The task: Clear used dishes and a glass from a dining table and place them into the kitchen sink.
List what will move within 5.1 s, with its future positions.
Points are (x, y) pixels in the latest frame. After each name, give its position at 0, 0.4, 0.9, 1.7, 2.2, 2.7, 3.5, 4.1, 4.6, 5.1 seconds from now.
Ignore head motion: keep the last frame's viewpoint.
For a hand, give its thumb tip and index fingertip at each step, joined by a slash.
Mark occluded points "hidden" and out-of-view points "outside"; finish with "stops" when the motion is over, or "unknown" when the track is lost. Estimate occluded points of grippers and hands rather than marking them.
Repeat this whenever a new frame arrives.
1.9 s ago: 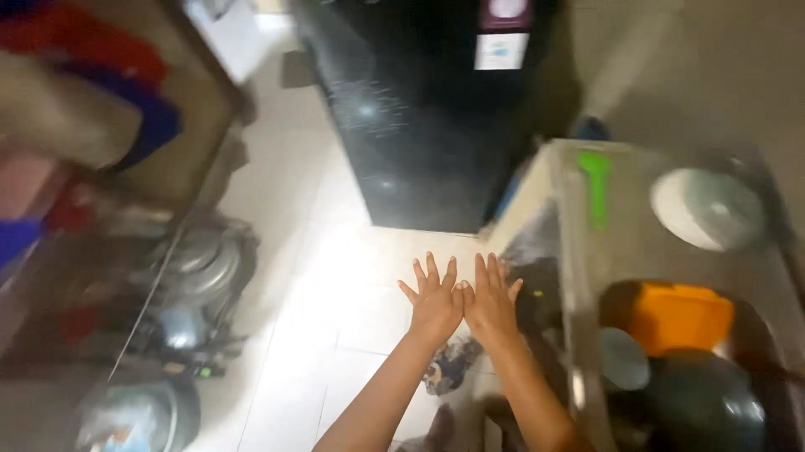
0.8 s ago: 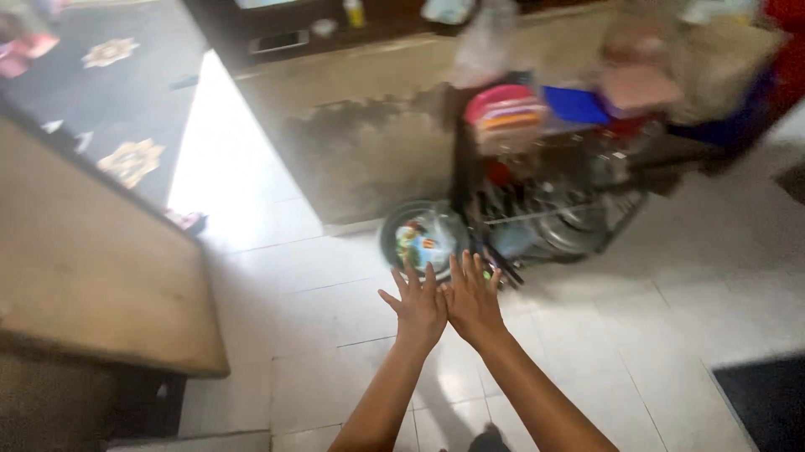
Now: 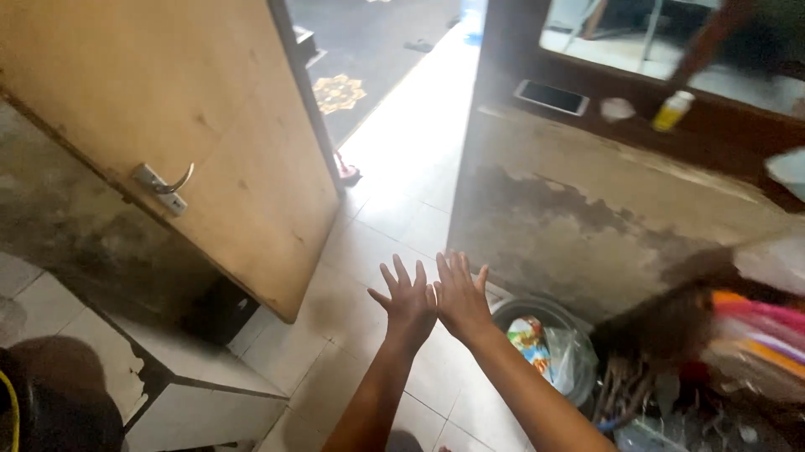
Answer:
left hand: (431, 288)/(416, 264) (386, 200)/(373, 185) (373, 115)/(368, 102) (398, 17)/(393, 10) outside outside outside outside outside outside
right hand: (434, 285)/(442, 255) (386, 195)/(393, 172) (378, 113)/(385, 97) (400, 16)/(407, 9) outside outside outside outside outside outside

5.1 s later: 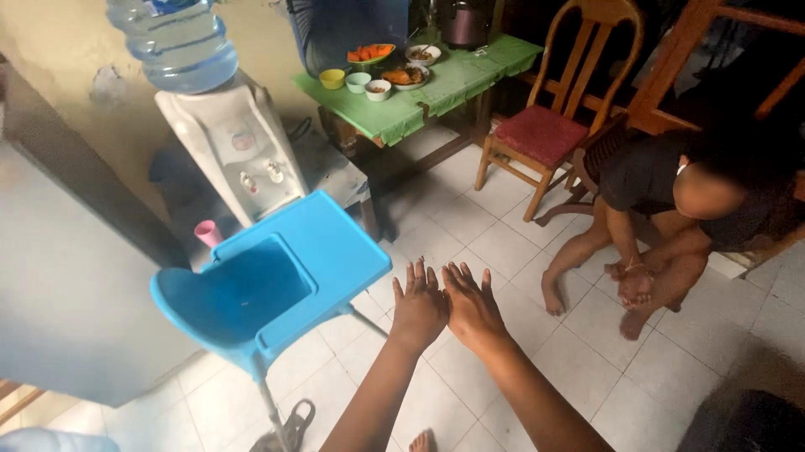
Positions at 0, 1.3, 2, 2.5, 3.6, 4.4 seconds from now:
small pale green bowl: (358, 82) (358, 82) (358, 82) (358, 82) (337, 82) (329, 109)
left hand: (444, 293)/(428, 268) (440, 102)/(431, 94) (393, 74)/(385, 71) (357, 94)/(349, 100) (335, 88)/(333, 92) (331, 114)/(320, 121)
right hand: (446, 296)/(445, 271) (442, 106)/(437, 95) (395, 81)/(389, 69) (364, 68)/(360, 65) (348, 65)/(342, 69) (332, 91)/(321, 97)

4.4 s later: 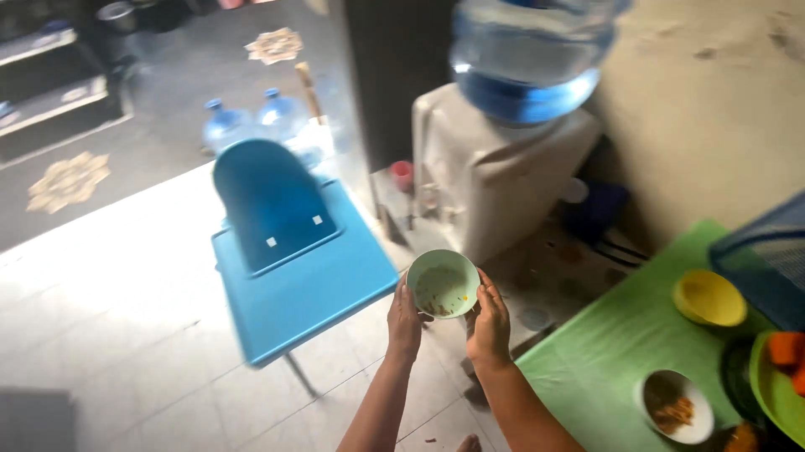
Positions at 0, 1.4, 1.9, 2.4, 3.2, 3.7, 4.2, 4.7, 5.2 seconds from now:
small pale green bowl: (443, 284) outside outside outside outside outside outside outside outside
left hand: (405, 285)/(413, 269) outside outside outside outside outside outside outside outside
right hand: (482, 287)/(474, 268) (21, 348)/(16, 343) outside outside outside outside outside outside outside

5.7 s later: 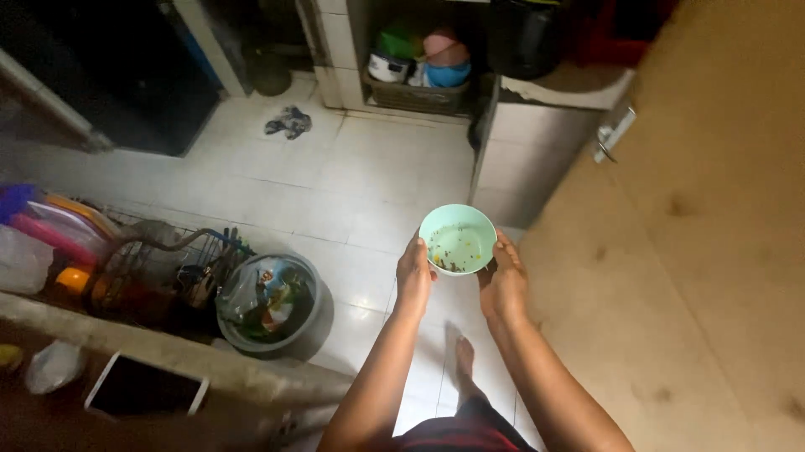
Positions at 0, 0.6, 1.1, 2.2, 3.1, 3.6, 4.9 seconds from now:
small pale green bowl: (457, 239) (378, 99) (316, 28) outside outside outside outside
left hand: (418, 237)/(428, 227) (351, 106)/(354, 102) (292, 33)/(296, 31) outside outside outside outside
right hand: (498, 243)/(491, 228) (407, 91)/(399, 87) (340, 20)/(334, 19) outside outside outside outside

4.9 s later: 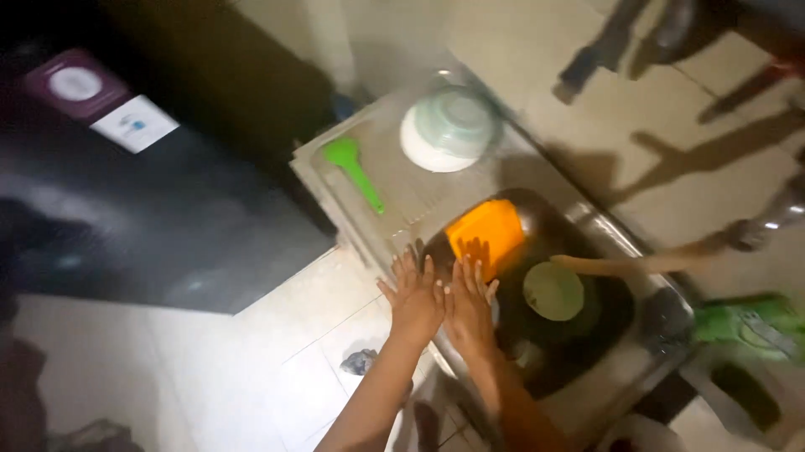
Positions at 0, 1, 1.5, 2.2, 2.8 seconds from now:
left hand: (441, 286)/(427, 257) outside outside outside unknown
right hand: (446, 289)/(460, 261) outside outside outside unknown

